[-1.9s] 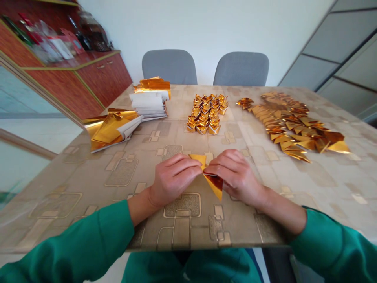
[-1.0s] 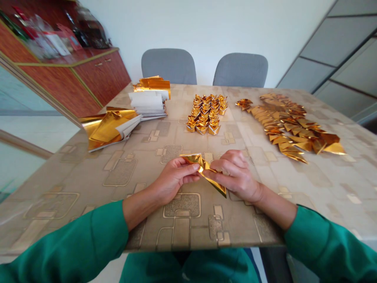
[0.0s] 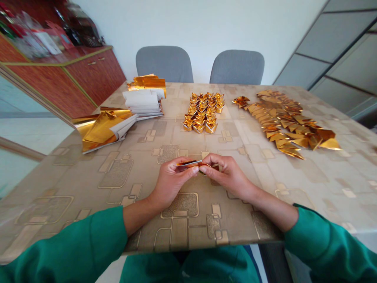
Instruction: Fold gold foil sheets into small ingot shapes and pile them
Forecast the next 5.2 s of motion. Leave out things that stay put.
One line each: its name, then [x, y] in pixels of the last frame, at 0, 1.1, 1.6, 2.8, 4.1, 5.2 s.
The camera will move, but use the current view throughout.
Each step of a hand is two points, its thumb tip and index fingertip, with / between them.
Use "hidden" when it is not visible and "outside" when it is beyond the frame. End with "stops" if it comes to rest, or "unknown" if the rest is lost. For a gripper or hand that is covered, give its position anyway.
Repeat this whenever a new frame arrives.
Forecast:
left hand: [201, 169]/[197, 164] [197, 166]/[196, 171] [196, 165]/[195, 169] [193, 160]/[190, 158] [196, 166]/[191, 162] [198, 169]/[193, 165]
right hand: [200, 168]/[203, 174] [206, 165]/[209, 174] [208, 164]/[202, 165] [212, 155]/[204, 152] [200, 178]/[198, 174] [199, 171]/[203, 173]

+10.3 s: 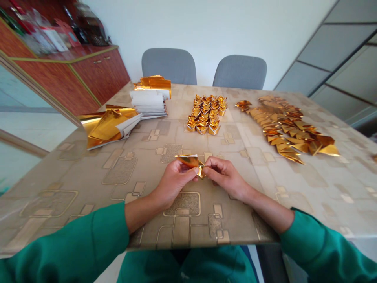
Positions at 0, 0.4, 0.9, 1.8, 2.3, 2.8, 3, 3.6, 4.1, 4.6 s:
folded gold foil piece: [194, 164] [195, 159] [197, 157] [193, 158] [198, 169] [197, 163] [199, 164] [200, 164] [201, 165] [201, 167]
left hand: [202, 168]/[198, 165] [199, 164]/[189, 167] [196, 164]/[199, 161] [191, 157]/[187, 158] [196, 168]/[194, 165] [199, 166]/[196, 167] [200, 168]/[199, 169] [202, 169]/[200, 169] [203, 171]/[202, 172] [205, 173]/[203, 174]
right hand: [202, 169]/[208, 176] [203, 165]/[211, 173] [206, 163]/[212, 172] [209, 160]/[207, 161] [202, 178]/[199, 176] [202, 169]/[205, 174] [202, 167]/[209, 173] [204, 165]/[209, 174] [203, 168]/[208, 175] [202, 169]/[208, 174]

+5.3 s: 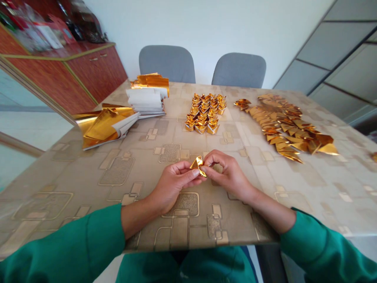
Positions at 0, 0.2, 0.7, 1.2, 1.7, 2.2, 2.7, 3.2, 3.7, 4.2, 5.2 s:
left hand: [203, 170]/[200, 170] [202, 169]/[197, 170] [202, 169]/[198, 169] [204, 173]/[196, 174] [203, 172]/[195, 173] [201, 168]/[197, 172] [201, 166]/[199, 169] [201, 168]/[196, 170] [203, 170]/[198, 170] [199, 166]/[193, 164] [199, 166]/[194, 167]
right hand: [200, 167]/[207, 172] [202, 168]/[204, 164] [204, 165]/[208, 169] [202, 168]/[207, 171] [205, 165]/[209, 171] [201, 172]/[209, 174] [204, 166]/[210, 174] [201, 167]/[206, 173] [203, 166]/[206, 172] [200, 172]/[203, 175] [197, 171]/[201, 176]

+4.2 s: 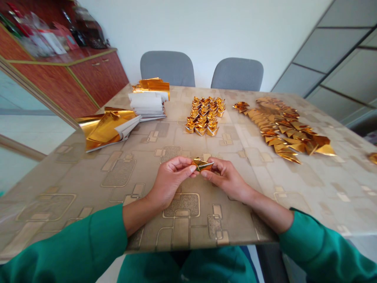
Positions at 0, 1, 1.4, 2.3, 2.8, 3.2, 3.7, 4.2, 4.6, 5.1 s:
folded gold foil piece: [201, 165] [202, 163] [203, 166] [202, 172] [204, 181] [202, 181] [201, 178] [198, 180] [198, 178] [197, 176]
left hand: [200, 167]/[194, 165] [200, 167]/[194, 168] [199, 167]/[196, 168] [200, 174]/[198, 177] [202, 179]/[201, 183] [199, 176]/[197, 173] [199, 175]/[196, 170] [204, 177]/[196, 170] [203, 179]/[197, 169] [199, 173]/[196, 169]
right hand: [200, 173]/[203, 177] [198, 172]/[202, 177] [198, 172]/[203, 178] [208, 172]/[213, 178] [210, 171]/[212, 181] [207, 172]/[209, 177] [208, 171]/[209, 178] [204, 171]/[207, 181] stops

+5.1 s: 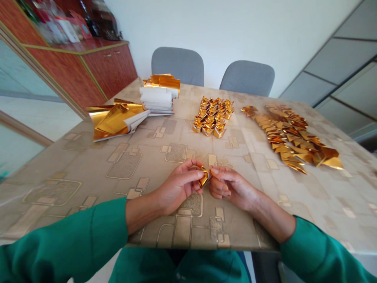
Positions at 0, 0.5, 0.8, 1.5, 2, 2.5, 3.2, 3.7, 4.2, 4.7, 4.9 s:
folded gold foil piece: [204, 176] [204, 178] [206, 177] [204, 178] [209, 174] [205, 178] [208, 174] [207, 179] [206, 180] [213, 175] [209, 169]
left hand: [207, 173]/[203, 168] [208, 178]/[204, 169] [207, 176]/[204, 167] [206, 178]/[204, 170] [204, 172]/[205, 165] [204, 180]/[204, 169] [205, 177]/[203, 169] [205, 179]/[202, 172] [207, 178]/[204, 173] [212, 184]/[213, 164] [211, 179]/[208, 164]
right hand: [211, 170]/[215, 179] [211, 171]/[214, 179] [213, 169]/[218, 179] [210, 172]/[214, 181] [215, 168]/[224, 180] [210, 171]/[214, 180] [214, 168]/[222, 182] [211, 172]/[220, 183] [209, 172]/[218, 184] [218, 169]/[223, 178] [215, 164]/[220, 177]

